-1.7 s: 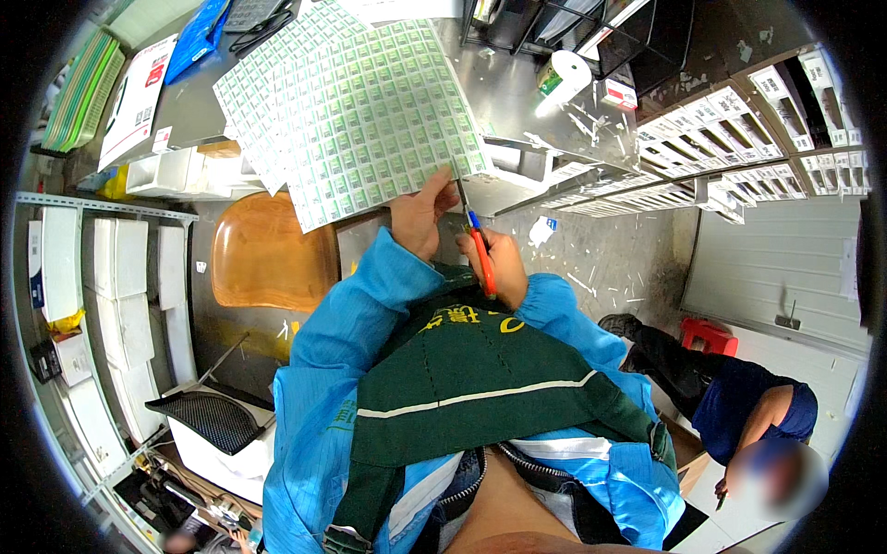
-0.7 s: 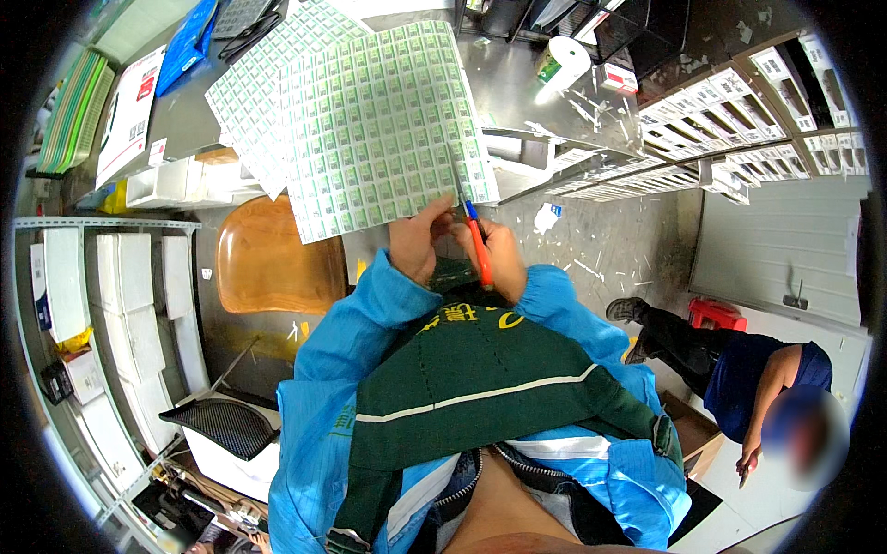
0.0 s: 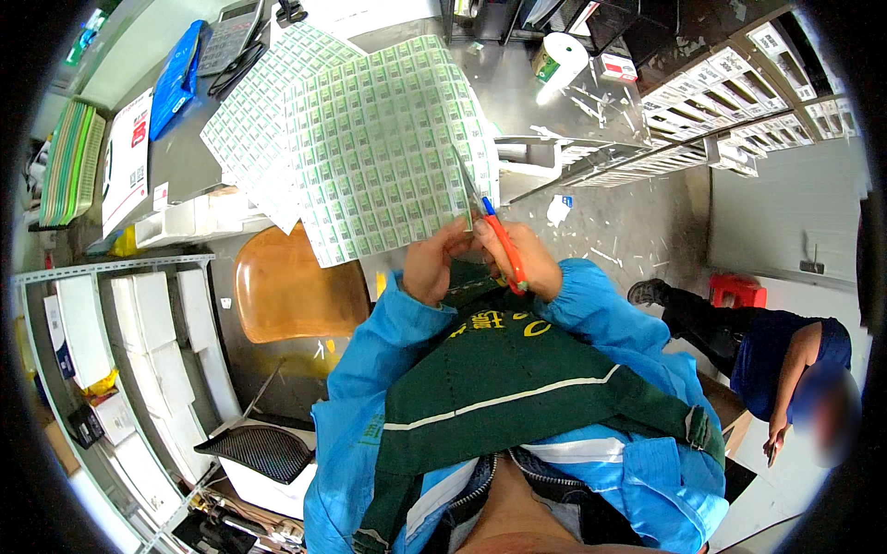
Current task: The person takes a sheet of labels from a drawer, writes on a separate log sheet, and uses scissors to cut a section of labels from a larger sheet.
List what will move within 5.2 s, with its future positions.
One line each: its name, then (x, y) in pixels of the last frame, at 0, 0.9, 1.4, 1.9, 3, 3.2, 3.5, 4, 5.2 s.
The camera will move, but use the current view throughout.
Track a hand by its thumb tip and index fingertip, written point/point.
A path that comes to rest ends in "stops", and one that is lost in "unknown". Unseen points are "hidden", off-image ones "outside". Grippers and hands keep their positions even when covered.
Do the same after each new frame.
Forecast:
red and yellow scissors: (489, 219) (477, 203) (470, 203) (475, 200) (463, 166) (456, 142) (426, 96) (390, 62) (382, 31)
large green label sheet: (385, 150) (382, 163) (377, 160) (381, 158) (364, 168) (360, 161) (325, 145) (300, 128) (306, 114)
pen with blue cap: (492, 213) (477, 195) (471, 195) (475, 192) (464, 159) (455, 135) (428, 88) (394, 57) (394, 19)
left hand: (455, 220)/(463, 210) (455, 239)/(465, 227) (445, 238)/(446, 230) (416, 223)/(415, 208) (414, 238)/(412, 218) (410, 235)/(405, 214) (395, 215)/(384, 196) (372, 187)/(356, 171) (425, 177)/(437, 184)
right hand: (475, 227)/(482, 251) (461, 207)/(463, 229) (460, 203)/(454, 221) (464, 200)/(452, 226) (448, 168)/(443, 190) (439, 143)/(435, 165) (408, 98)/(407, 131) (376, 69)/(393, 106) (383, 41)/(413, 44)

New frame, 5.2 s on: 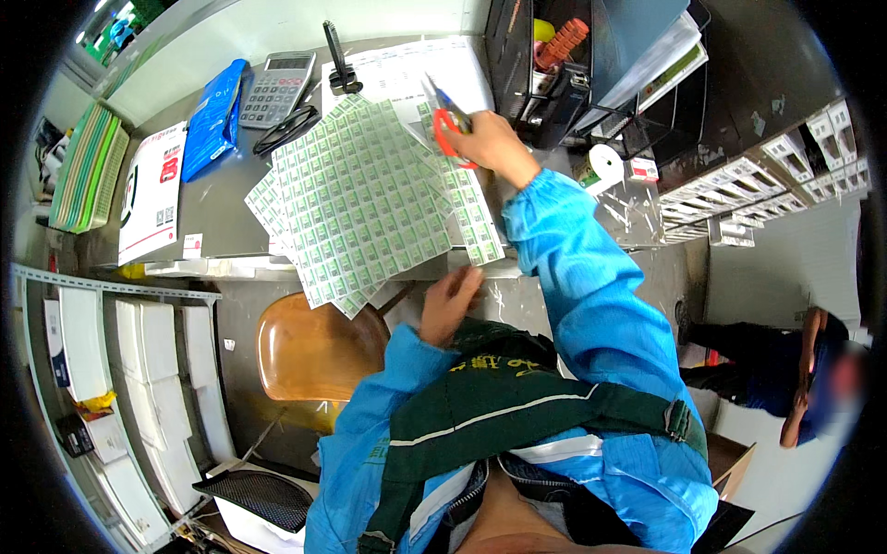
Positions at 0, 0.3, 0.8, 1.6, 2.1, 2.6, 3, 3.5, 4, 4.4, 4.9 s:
red and yellow scissors: (443, 122) (435, 102) (457, 95) (525, 149) (525, 149) hidden hidden hidden hidden hidden hidden
thin green label strip: (468, 208) (468, 208) (468, 208) (586, 286) (719, 348) (734, 274) (741, 277) (731, 249) hidden hidden hidden
pen with blue cap: (455, 109) (437, 84) (404, 87) (640, 354) (728, 354) (742, 280) (748, 274) (740, 238) (740, 220) (747, 276) (737, 229)
white plastic drawer: (733, 235) (733, 235) (733, 235) (733, 235) (733, 235) (735, 238) (737, 253) (738, 258) (729, 223) hidden hidden
white plastic drawer: hidden hidden hidden hidden hidden (760, 233) (760, 233) (760, 233) (750, 219) (751, 255) (738, 250)
left hand: (473, 272)/(480, 277) (486, 281)/(494, 277) (462, 280)/(474, 289) (586, 323)/(587, 321) (672, 377)/(669, 372) (717, 232)/(697, 233) (715, 263)/(708, 261) (717, 272)/(712, 268) (707, 228)/(706, 226) (725, 296)/(724, 290) (742, 273)/(743, 259)
right hand: (444, 133)/(468, 136) (440, 108)/(450, 108) (413, 113)/(428, 107) (640, 366)/(619, 368) (724, 353)/(735, 338) (739, 278)/(737, 267) (744, 283)/(740, 271) (741, 243)/(744, 232) (742, 234)/(745, 223) (748, 284)/(751, 269) (736, 253)/(731, 228)

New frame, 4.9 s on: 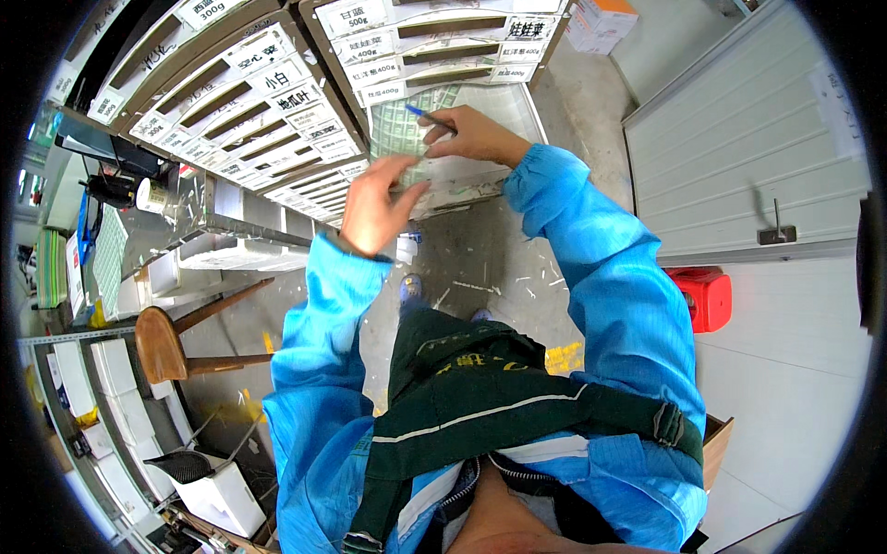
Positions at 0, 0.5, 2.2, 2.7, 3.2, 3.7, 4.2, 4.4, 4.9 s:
pen with blue cap: (431, 119) (455, 131) (473, 124) (474, 123) (479, 163) (549, 166) (733, 221) (634, 268) (430, 310)
large green label sheet: (482, 155) (482, 155) (488, 145) (499, 147) (492, 137) (560, 168) hidden (550, 429) (284, 386)
partial green label sheet: (407, 134) (410, 124) (417, 122) (416, 120) (413, 117) (424, 119) (423, 129) stops
left hand: (421, 190)/(414, 166) (430, 186)/(427, 143) (453, 163)/(459, 147) (453, 164)/(456, 152) (444, 151)/(440, 142) (450, 149)/(450, 137) (341, 261)/(422, 202) (382, 409)/(384, 365) (271, 430)/(270, 414)
right hand: (436, 158)/(430, 122) (478, 154)/(468, 129) (501, 147)/(490, 144) (500, 148)/(490, 144) (515, 154)/(506, 151) (583, 165)/(573, 157) (698, 227)/(702, 217) (615, 284)/(617, 264) (420, 323)/(422, 313)

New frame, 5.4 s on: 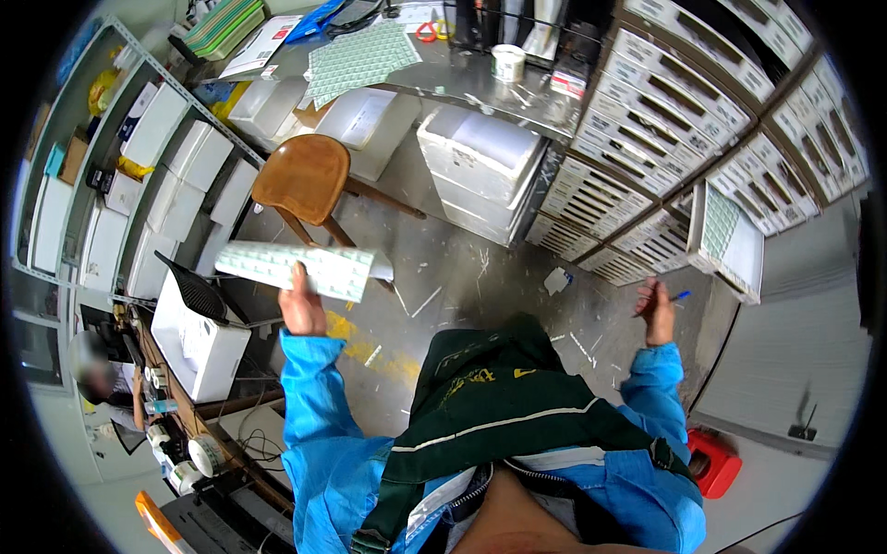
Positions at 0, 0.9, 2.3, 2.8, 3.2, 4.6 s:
pen with blue cap: (667, 301) (467, 45) (400, 45) (400, 49) (402, 47) (439, 67)
large green label sheet: (305, 267) (369, 52) (342, 57) (344, 58) (344, 58) (332, 6)
left hand: (297, 266)/(301, 253) (318, 78)/(335, 66) (332, 87)/(352, 74) (330, 92)/(352, 75) (332, 90)/(352, 76) (298, 34)/(306, 34)
right hand: (663, 281)/(641, 280) (444, 51)/(442, 49) (381, 63)/(384, 63) (380, 66)/(384, 65) (382, 64)/(387, 64) (415, 48)/(417, 47)

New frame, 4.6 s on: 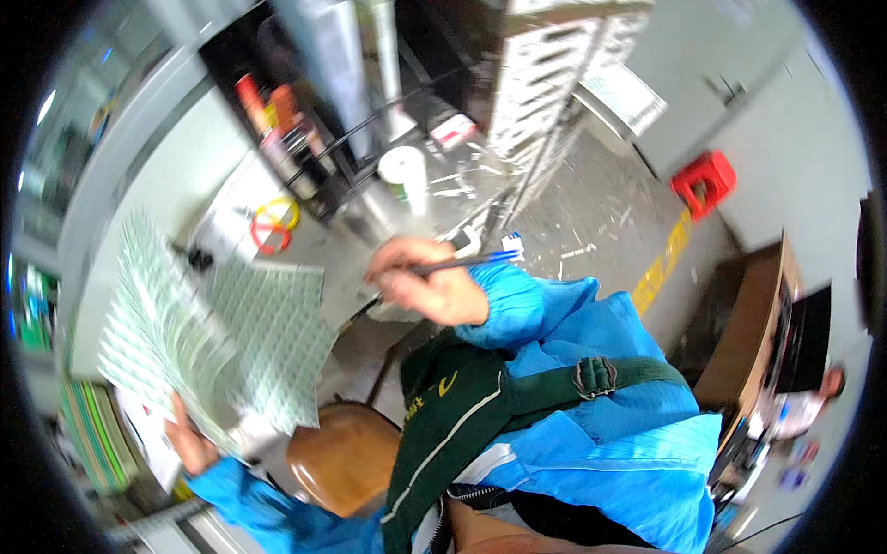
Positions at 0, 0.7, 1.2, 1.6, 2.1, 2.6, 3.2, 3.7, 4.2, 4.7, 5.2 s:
pen with blue cap: (450, 263) (633, 173) (602, 102) (608, 76) (653, 110) (656, 89) (637, 91) (666, 94) (695, 143) (695, 144) (652, 88)
white plastic drawer: hidden (625, 73) (625, 73) (625, 73) (637, 87) (633, 98) stops
large green label sheet: (164, 332) (253, 333) stops
narrow white-bordered label sheet: hidden hidden hidden hidden (602, 90) (602, 90) (612, 91) (645, 113) (640, 117) (641, 123) (646, 162)
left hand: (175, 395)/(174, 381) (245, 386)/(216, 384) (489, 338)/(471, 336) (517, 258)/(501, 254) (561, 217)/(548, 209) (606, 208)/(593, 199) (625, 218)/(610, 213) (657, 144)/(646, 143) (666, 154)/(657, 154) (672, 159)/(667, 157) (680, 192)/(660, 179)
right hand: (390, 276)/(379, 271) (623, 166)/(619, 152) (599, 105)/(603, 91) (601, 81)/(591, 76) (644, 120)/(646, 119) (664, 110)/(652, 97) (645, 97)/(637, 91) (672, 108)/(664, 105) (695, 146)/(684, 134) (696, 148)/(682, 135) (656, 92)/(648, 80)

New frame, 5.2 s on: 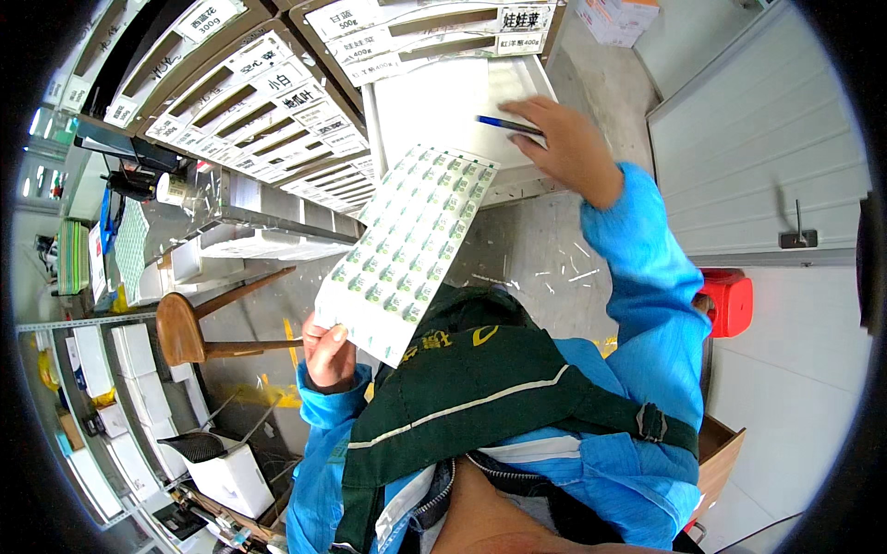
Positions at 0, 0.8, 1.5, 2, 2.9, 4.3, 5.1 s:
pen with blue cap: (510, 126) (467, 123) (582, 7) outside (115, 236) (106, 183) (157, 205)
narrow white-bordered label sheet: (406, 249) (380, 224) (343, 242) (256, 342) (144, 370) (102, 272) (102, 272)
L-shaped label sheet: (437, 104) (447, 103) (484, 54) (227, 151) (135, 296) (112, 232) (133, 245)
left hand: (337, 330)/(342, 292) (315, 300)/(313, 276) (268, 323)/(241, 306) (221, 380)/(212, 366) (120, 385)/(113, 376) (110, 249)/(110, 235) (141, 273)/(149, 265)
right hand: (519, 136)/(506, 108) (495, 123)/(481, 109) (547, 22)/(539, 26) (269, 61)/(291, 51) (114, 264)/(116, 258) (104, 204)/(110, 201) (158, 179)/(160, 171)

